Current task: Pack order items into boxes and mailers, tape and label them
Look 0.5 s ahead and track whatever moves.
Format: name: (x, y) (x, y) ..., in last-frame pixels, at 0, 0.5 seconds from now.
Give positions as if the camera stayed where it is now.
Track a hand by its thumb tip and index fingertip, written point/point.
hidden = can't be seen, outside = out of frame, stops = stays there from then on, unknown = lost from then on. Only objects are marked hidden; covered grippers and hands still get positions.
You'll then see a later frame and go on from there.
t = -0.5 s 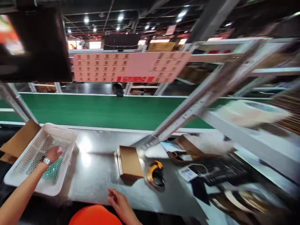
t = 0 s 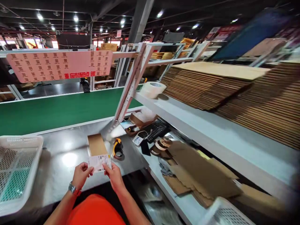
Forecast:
white shipping label: (99, 163) (119, 176)
left hand: (96, 167)/(91, 168) (128, 188)/(121, 189)

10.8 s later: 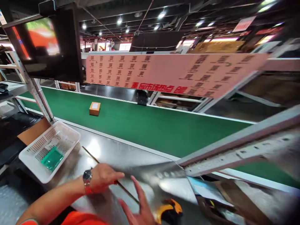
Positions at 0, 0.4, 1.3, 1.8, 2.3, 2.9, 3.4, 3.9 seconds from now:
folding brown cardboard carton: (112, 176) (128, 199) (119, 189) (124, 194) (122, 195) (122, 195) (124, 198) (119, 201)
yellow tape dispenser: (169, 212) (169, 212) (169, 212) (169, 212) (169, 212) (170, 216) (164, 197) (130, 195)
left hand: (109, 172)/(116, 169) (107, 168)/(98, 162) (108, 169)/(103, 163) (120, 211)/(113, 187) (116, 186)/(105, 169) (115, 181)/(111, 175) (118, 186)/(115, 180) (113, 175)/(110, 178)
right hand: (123, 197)/(131, 184) (149, 215)/(141, 208) (130, 212)/(131, 181) (127, 192)/(130, 183) (137, 198)/(135, 186) (157, 211)/(162, 211) (168, 202)/(166, 191) (139, 196)/(134, 193)

